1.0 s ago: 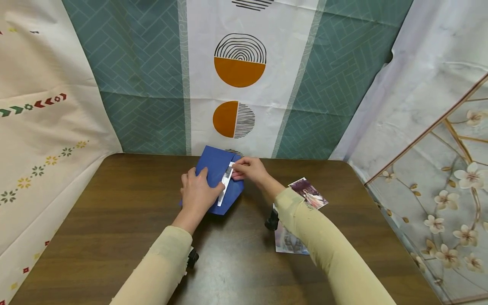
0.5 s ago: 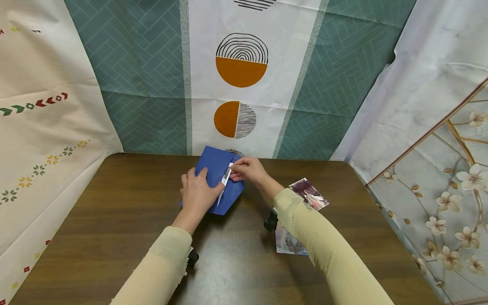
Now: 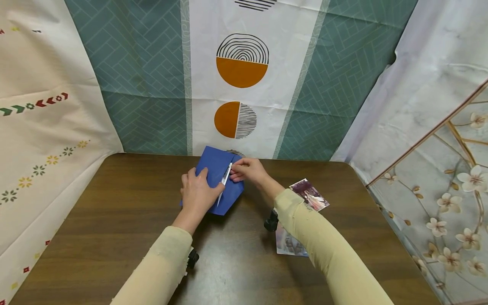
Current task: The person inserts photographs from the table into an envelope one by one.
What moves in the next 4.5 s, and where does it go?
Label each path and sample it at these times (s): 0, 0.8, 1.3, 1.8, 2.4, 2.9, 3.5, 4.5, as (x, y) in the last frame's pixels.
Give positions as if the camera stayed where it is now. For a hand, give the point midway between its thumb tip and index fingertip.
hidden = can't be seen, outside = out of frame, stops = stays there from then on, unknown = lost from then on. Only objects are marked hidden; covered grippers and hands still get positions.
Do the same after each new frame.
kitten photograph: (290, 241) (290, 241) (290, 241) (290, 241) (290, 241) (290, 241) (290, 241) (304, 236)
right hand: (228, 168) (230, 166) (244, 167) (269, 181) (294, 198) (299, 209) (298, 211) (300, 214)

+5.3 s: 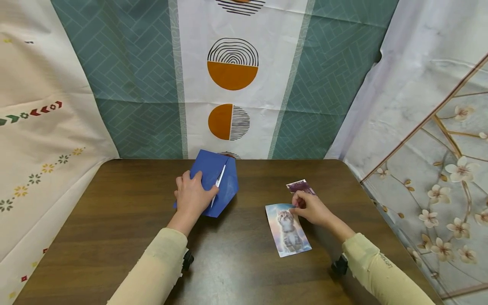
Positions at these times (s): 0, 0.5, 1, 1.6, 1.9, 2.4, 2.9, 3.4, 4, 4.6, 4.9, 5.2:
kitten photograph: (288, 229) (283, 219) (277, 213) (260, 206) (248, 203) (238, 202) (240, 198) (231, 191) (227, 192) stops
right hand: (291, 209) (287, 193) (281, 186) (264, 180) (251, 178) (240, 178) (241, 176) (236, 170) (233, 170) (235, 171) (232, 170) (231, 170)

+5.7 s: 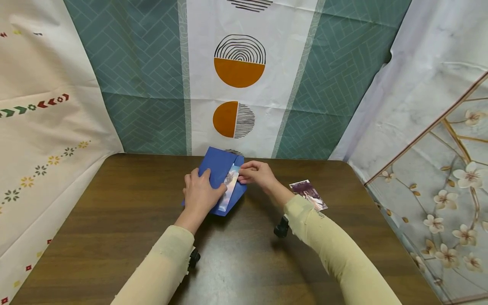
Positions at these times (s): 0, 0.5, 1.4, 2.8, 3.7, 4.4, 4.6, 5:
right hand: (237, 170) (234, 168) (232, 168) (283, 168) (306, 180) stops

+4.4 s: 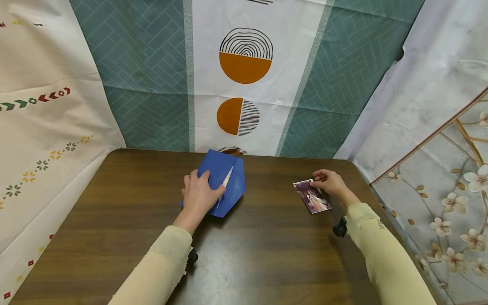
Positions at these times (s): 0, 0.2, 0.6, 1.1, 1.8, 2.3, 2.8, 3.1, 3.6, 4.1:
purple photograph of a woman in a robe: (312, 196) (312, 196) (313, 196) (312, 197) (311, 196) (306, 194) (300, 186) (295, 181) (279, 186) (260, 192)
right hand: (310, 180) (310, 181) (310, 182) (310, 183) (311, 184) (308, 181) (305, 171) (302, 169) (286, 172) (265, 177)

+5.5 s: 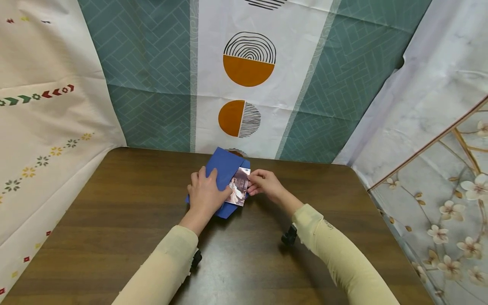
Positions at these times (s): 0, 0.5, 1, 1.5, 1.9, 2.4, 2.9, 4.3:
blue envelope: (220, 180) (221, 180) (219, 181) (220, 180) (220, 181) (222, 181) (221, 182) (213, 198)
left hand: (221, 178) (222, 177) (221, 178) (222, 177) (223, 177) (225, 178) (223, 178) (209, 192)
right hand: (245, 179) (244, 178) (241, 177) (240, 177) (236, 177) (235, 177) (233, 177) (276, 185)

